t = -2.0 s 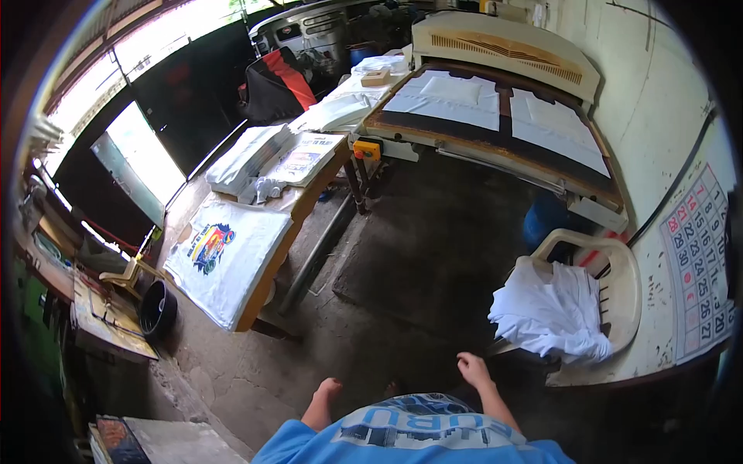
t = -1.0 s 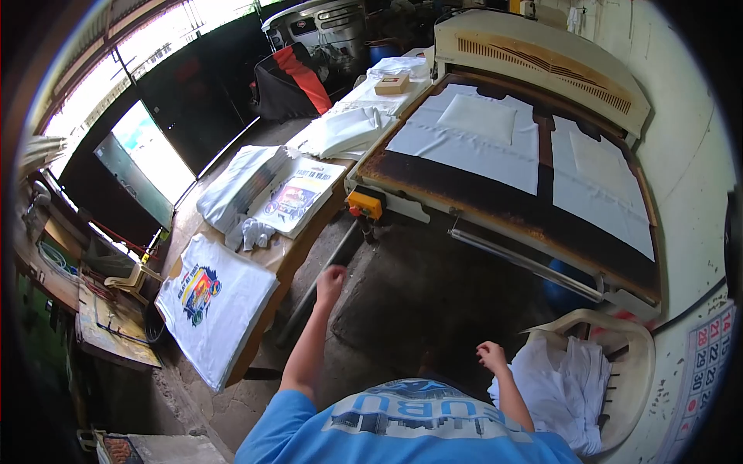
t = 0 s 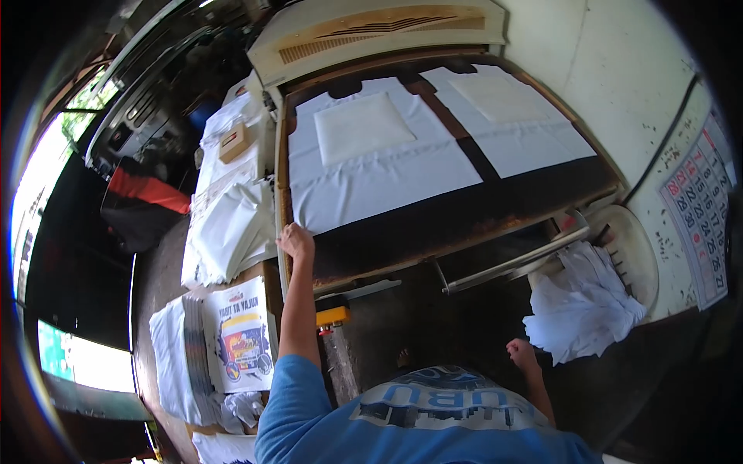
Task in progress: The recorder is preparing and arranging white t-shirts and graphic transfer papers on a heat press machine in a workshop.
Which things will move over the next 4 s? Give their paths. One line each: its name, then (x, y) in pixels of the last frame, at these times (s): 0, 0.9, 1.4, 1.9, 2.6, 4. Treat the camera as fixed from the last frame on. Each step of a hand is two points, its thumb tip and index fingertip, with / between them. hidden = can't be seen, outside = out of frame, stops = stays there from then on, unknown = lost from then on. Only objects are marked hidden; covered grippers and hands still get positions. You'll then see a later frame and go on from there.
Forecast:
white printed shirt panel: (374, 160) (332, 214) stops
white printed shirt panel: (509, 118) (509, 120) (506, 130) (506, 192) (494, 171) (494, 171)
white transfer paper sheet: (362, 126) (362, 126) (362, 126) (338, 204) (348, 253) (363, 276)
white transfer paper sheet: (499, 97) (499, 97) (499, 97) (499, 97) (491, 155) (476, 176)
left hand: (299, 229)/(298, 230) (287, 392)/(286, 391) (295, 353)/(291, 349) (299, 263)/(291, 264) (334, 333)/(324, 328) (364, 349)/(357, 340)
right hand: (511, 348)/(509, 347) (498, 172)/(503, 171) (499, 168)/(500, 168) (486, 280)/(489, 281) (474, 196)/(481, 191) (444, 211)/(445, 212)

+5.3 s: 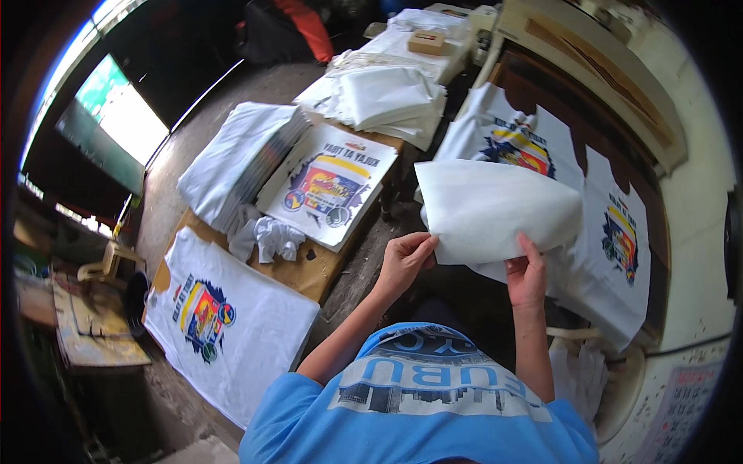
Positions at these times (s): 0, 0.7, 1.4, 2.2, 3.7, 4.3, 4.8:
white printed shirt panel: (609, 249) (609, 249) (609, 249) (609, 249) (612, 257) (604, 120) (510, 182)
white transfer paper sheet: (497, 211) (363, 40) (385, 97) stops
white transfer paper sheet: (505, 218) (365, 46) (382, 94) hidden hidden hidden hidden
left hand: (435, 239)/(441, 245) (302, 259)/(278, 267) (306, 267)/(278, 278) (302, 262)/(278, 265) (576, 276)/(572, 284) (521, 60)/(520, 57) (416, 213)/(416, 213)
right hand: (530, 235)/(529, 232) (387, 18)/(385, 16) (397, 114)/(402, 118) (383, 270)/(389, 282) (657, 341)/(655, 335) (683, 258)/(677, 252) (594, 281)/(590, 286)

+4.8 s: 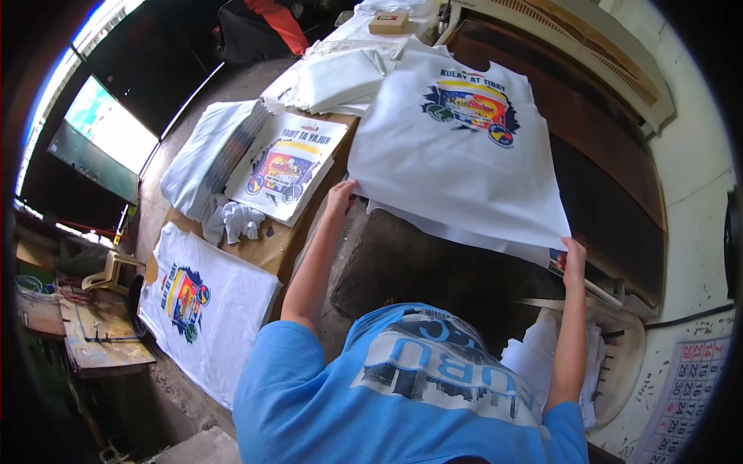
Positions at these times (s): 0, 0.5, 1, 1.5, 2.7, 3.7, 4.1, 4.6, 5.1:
white printed shirt panel: (447, 233) (454, 233) (462, 173) (457, 163) (370, 397) (128, 329) (118, 307) (200, 314) (211, 318)
white printed shirt panel: (462, 142) (464, 156) (464, 158) (460, 154) (375, 377) (135, 320) (120, 305) (187, 317) (199, 322)
left hand: (355, 179)/(359, 180) (367, 202)/(371, 205) (351, 204)/(361, 205) (347, 207)/(350, 209) (263, 426)/(264, 418) (77, 382)/(75, 376) (107, 394)/(105, 384) (224, 399)/(227, 398) (239, 401)/(243, 404)
right hand: (566, 237)/(561, 243) (558, 251)/(556, 261) (556, 255)/(556, 262) (552, 260)/(558, 262) (513, 304)/(507, 298) (85, 187)/(83, 188) (138, 214)/(138, 212) (261, 263)/(261, 263) (287, 260)/(290, 259)

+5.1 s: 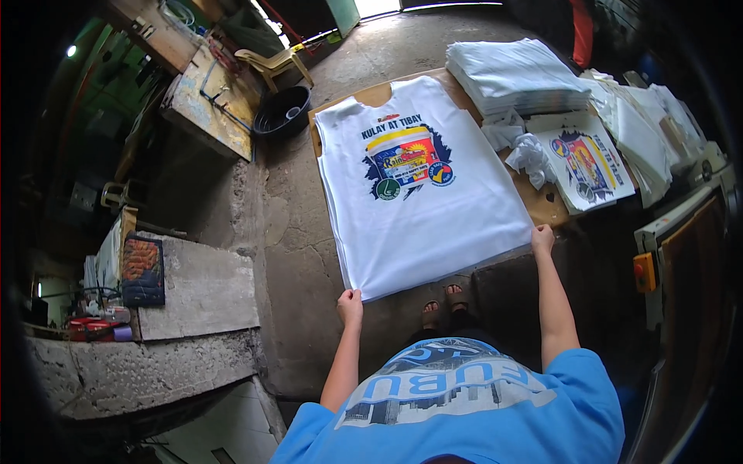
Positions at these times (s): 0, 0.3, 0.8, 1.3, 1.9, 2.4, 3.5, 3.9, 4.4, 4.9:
white printed shirt panel: (416, 189) (417, 189) (422, 176) stops
plain white shirt panel: hidden hidden hidden hidden hidden outside outside outside (576, 435) (575, 419)
left hand: (358, 288)/(356, 293) (363, 280)/(350, 280) (358, 271)/(355, 280) (451, 333)/(443, 329) (517, 393)/(514, 391) outside/(555, 462) outside outside (597, 397)/(598, 404) (609, 401)/(613, 401)
right hand: (536, 228)/(537, 229) (535, 277)/(537, 275) (503, 370)/(502, 364) outside outside outside unknown

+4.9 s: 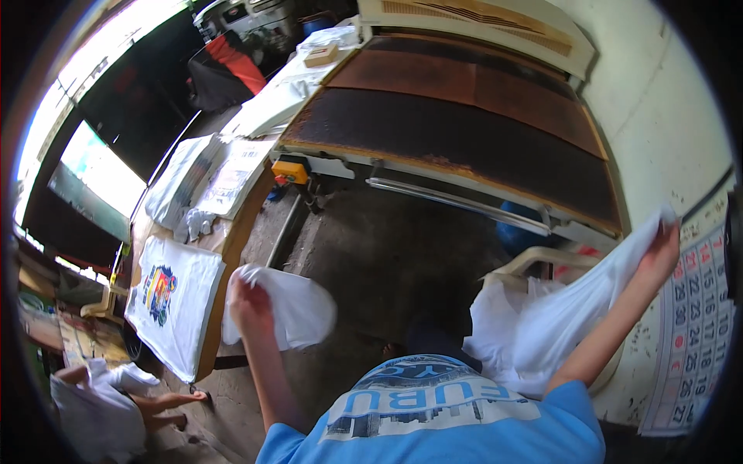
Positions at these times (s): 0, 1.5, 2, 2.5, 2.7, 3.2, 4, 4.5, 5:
plain white shirt panel: (288, 309) (375, 140) (375, 140) (341, 95) (350, 49) (386, 59) (399, 74) (390, 72) (388, 78)
plain white shirt panel: (586, 302) (547, 177) stops
left hand: (232, 276)/(240, 271) (291, 148)/(289, 146) (313, 163)/(307, 166) (268, 61)/(270, 46) (252, 30)/(257, 21) (322, 10)/(324, 4) (337, 77)/(340, 72) (316, 102)/(319, 102) (311, 110)/(312, 109)
right hand: (675, 223)/(669, 208) (477, 149)/(478, 154) (434, 185)/(439, 192) (505, 68)/(503, 68) (525, 23)/(524, 26) (480, 0)/(481, 3) (473, 89)/(473, 94) (470, 120)/(471, 126) (471, 132)/(475, 137)

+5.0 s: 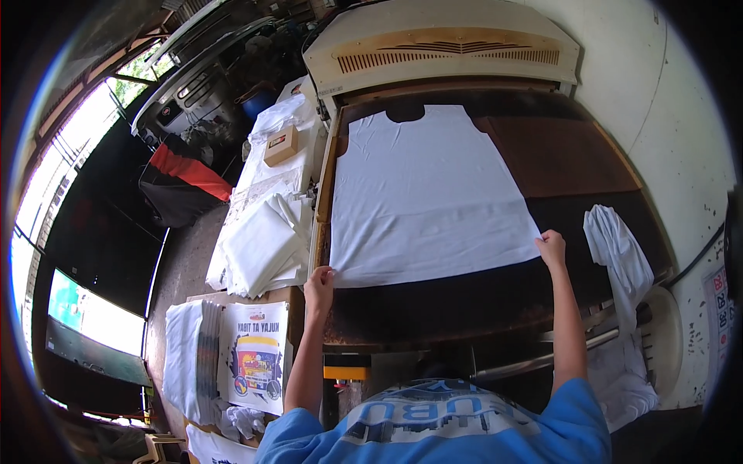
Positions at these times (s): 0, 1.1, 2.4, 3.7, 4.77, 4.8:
plain white shirt panel: (424, 200) (513, 210) stops
plain white shirt panel: (618, 258) (606, 271) (641, 272) (620, 170) (560, 148) (561, 151)
left hand: (330, 273)/(329, 269) (608, 328)/(608, 322) (581, 259)/(581, 255) (582, 49)/(559, 31) (516, 145)/(505, 136) (516, 155)/(506, 145)
right hand: (537, 238)/(542, 242) (631, 325)/(632, 325) (721, 252)/(717, 242) unknown

